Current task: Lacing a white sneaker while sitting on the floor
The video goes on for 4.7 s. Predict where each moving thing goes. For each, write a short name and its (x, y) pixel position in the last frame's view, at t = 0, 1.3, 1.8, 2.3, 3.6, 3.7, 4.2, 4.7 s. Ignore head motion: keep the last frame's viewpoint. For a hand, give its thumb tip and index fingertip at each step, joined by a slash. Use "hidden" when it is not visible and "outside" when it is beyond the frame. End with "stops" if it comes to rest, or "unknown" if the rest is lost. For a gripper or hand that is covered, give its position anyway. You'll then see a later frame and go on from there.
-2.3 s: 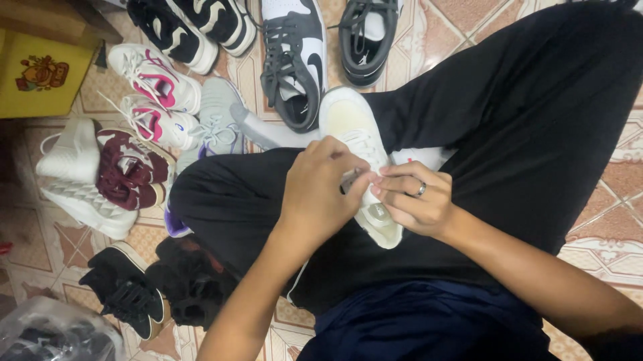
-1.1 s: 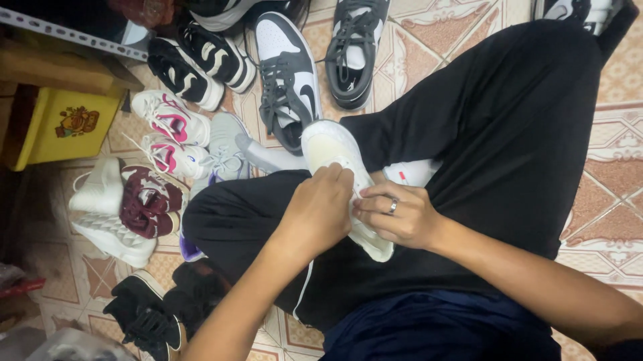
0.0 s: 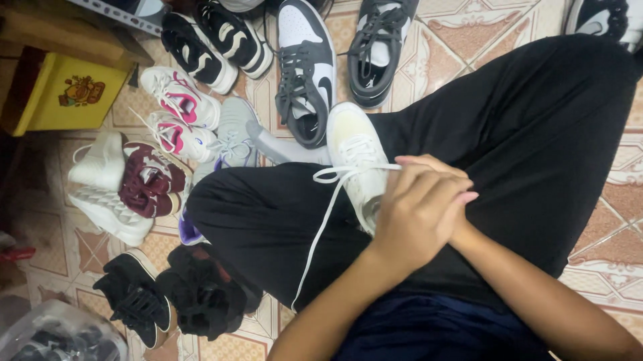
white shoelace: (356, 168) (369, 172) (371, 170) (370, 168) (389, 144) (385, 142) (351, 140) (354, 152)
left hand: (474, 193)/(466, 180) (348, 190)/(343, 172) (308, 200)/(310, 187) (286, 212)/(273, 194) (380, 147)/(383, 160) (372, 142)/(375, 157) (320, 152)/(329, 164) (335, 158)/(322, 144)

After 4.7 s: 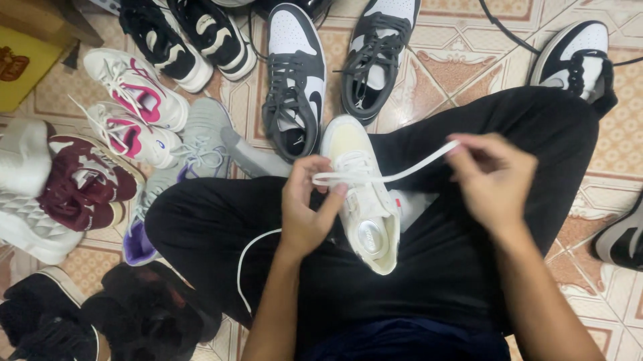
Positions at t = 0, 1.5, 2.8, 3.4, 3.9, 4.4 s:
white shoelace: (358, 178) (366, 190) (370, 187) stops
left hand: (342, 185)/(327, 169) (381, 209)/(379, 199) (379, 200)/(378, 192) (384, 196)/(383, 193) (384, 199)/(378, 198) (381, 202)/(382, 193)
right hand: (451, 144)/(453, 138) (383, 179)/(393, 185) (388, 178)/(397, 181) (384, 186)/(393, 185) (387, 193)/(394, 179) (383, 197)/(395, 184)

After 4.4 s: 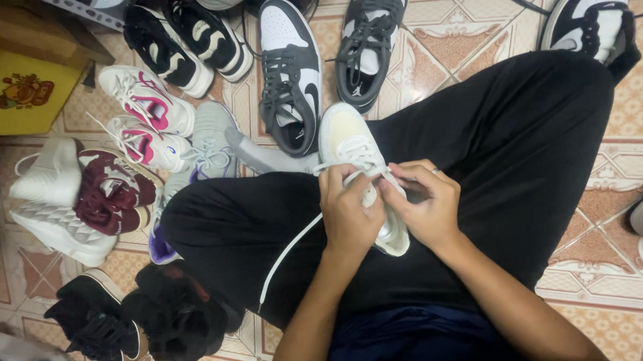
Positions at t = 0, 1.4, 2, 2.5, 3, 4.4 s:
white sneaker: (363, 178) (367, 183) (367, 186) (368, 188) (372, 189) (364, 189)
white shoelace: (365, 168) (368, 174) (370, 178) (366, 179) (368, 186) (359, 184)
left hand: (376, 187)/(376, 178) (364, 330)/(356, 345) unknown
right hand: (379, 182)/(390, 168) (396, 175)/(395, 171) (394, 180)/(394, 175) (391, 182)/(390, 175) (392, 185)/(382, 182) (362, 208)/(370, 197)

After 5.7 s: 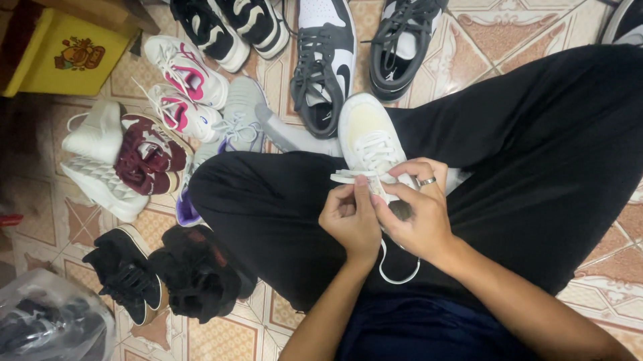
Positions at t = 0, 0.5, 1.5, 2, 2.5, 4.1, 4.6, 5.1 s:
white sneaker: (378, 166) (376, 166) (378, 167) (376, 166) (374, 172) (370, 168) (378, 170) (389, 173)
white shoelace: (370, 173) (368, 176) (367, 175) (365, 171) (365, 169) (370, 177) (384, 174) (400, 177)
left hand: (363, 180)/(360, 186) (366, 180)/(365, 193) (371, 185)/(370, 192) (369, 184)/(365, 184) (386, 201)/(369, 185) (344, 175)/(346, 162) (359, 179)/(358, 163) (403, 213)/(406, 187)
right hand: (372, 196)/(379, 189) (374, 199)/(380, 196) (376, 202)/(376, 200) (369, 204)/(370, 194) (383, 196)/(372, 194) (556, 261)/(546, 262) outside outside

